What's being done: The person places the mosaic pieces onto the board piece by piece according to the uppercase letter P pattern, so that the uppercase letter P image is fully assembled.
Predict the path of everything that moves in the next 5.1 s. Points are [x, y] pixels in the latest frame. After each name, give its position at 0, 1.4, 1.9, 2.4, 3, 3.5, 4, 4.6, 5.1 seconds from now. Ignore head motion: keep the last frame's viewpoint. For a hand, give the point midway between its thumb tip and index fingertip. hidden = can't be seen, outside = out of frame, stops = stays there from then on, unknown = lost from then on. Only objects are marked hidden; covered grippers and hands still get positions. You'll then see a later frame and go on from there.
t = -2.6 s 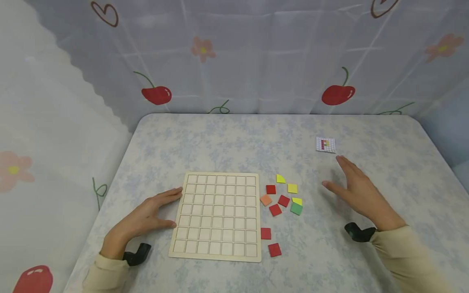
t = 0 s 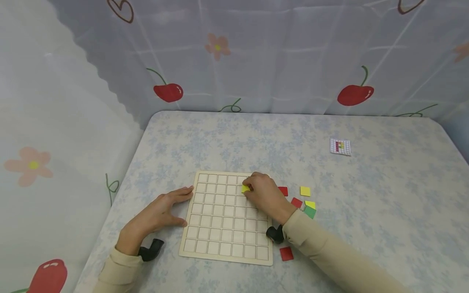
orange square tile: hidden [278, 202] [278, 202] [279, 199] [237, 191] [231, 191] stops
right hand: [245, 189] [281, 197] [281, 205] [280, 200] [237, 192] [230, 193] [247, 189] [285, 193] [283, 193]

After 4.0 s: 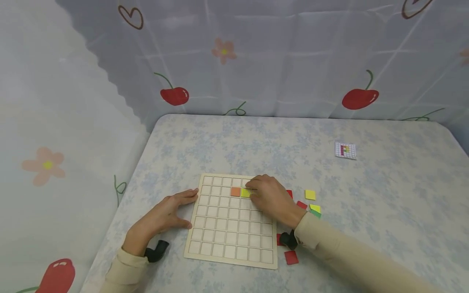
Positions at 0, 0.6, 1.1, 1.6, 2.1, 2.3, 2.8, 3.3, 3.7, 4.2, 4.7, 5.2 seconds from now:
red square tile: [289, 194] [289, 195] [285, 193] [248, 192] [227, 192] stops
red square tile: [302, 205] [302, 205] [302, 205] [302, 205] [302, 205] [302, 205] [302, 205] [302, 205] [302, 208] [294, 202] [249, 204] [226, 203]
right hand: [251, 191] [289, 196] [288, 195] [251, 193] [227, 193] [226, 194] [238, 196] [291, 205] [302, 210] [295, 206] [251, 206] [227, 207]

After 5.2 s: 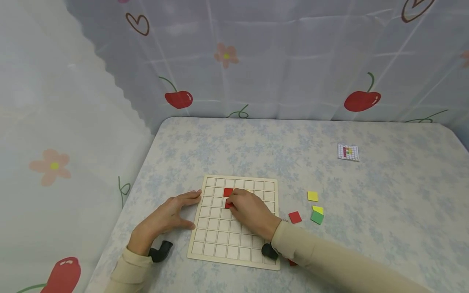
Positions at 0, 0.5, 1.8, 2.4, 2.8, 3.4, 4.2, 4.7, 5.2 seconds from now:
red square tile: [295, 217] [295, 217] [296, 219] [283, 213] [250, 213] [228, 213] stops
right hand: [231, 207] [227, 206] [299, 220] [286, 215] [254, 216] [230, 217] [243, 218] [283, 232] [287, 244]

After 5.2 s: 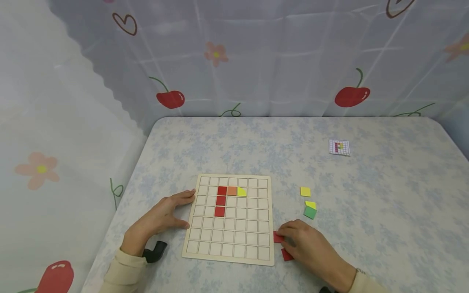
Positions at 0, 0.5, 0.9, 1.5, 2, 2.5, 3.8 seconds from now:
red square tile: [278, 237] [266, 226] [234, 224] [219, 223] stops
right hand: [280, 240] [267, 230] [236, 227] [220, 225] [220, 226] [255, 228] [286, 252]

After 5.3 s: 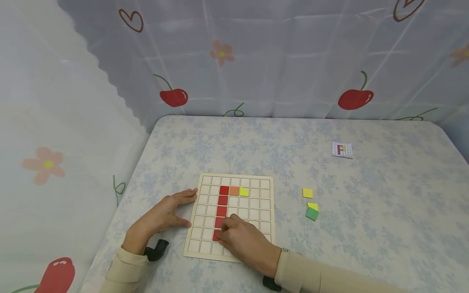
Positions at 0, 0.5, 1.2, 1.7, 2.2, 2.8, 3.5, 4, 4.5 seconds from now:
green square tile: [312, 214] [312, 214] [312, 215] [311, 215] [286, 211] [242, 214] [231, 212] stops
right hand: [220, 242] [219, 238] [293, 219] [314, 218] [289, 217] [246, 218] [235, 216] [280, 208] [310, 211]

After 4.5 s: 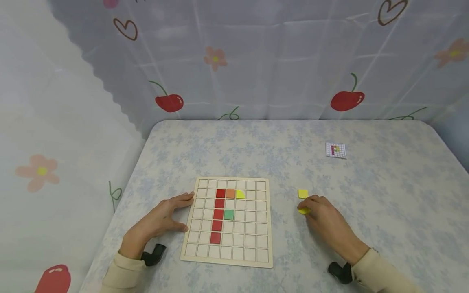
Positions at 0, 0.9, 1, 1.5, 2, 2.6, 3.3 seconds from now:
yellow quarter-circle tile: [303, 211] [262, 214] [253, 214] [237, 215] stops
yellow square tile: [303, 194] [303, 194] [303, 194] [303, 194] [303, 194] [296, 194] [289, 194]
right hand: [305, 211] [260, 215] [251, 216] [237, 216] [241, 209] [289, 195] [291, 196]

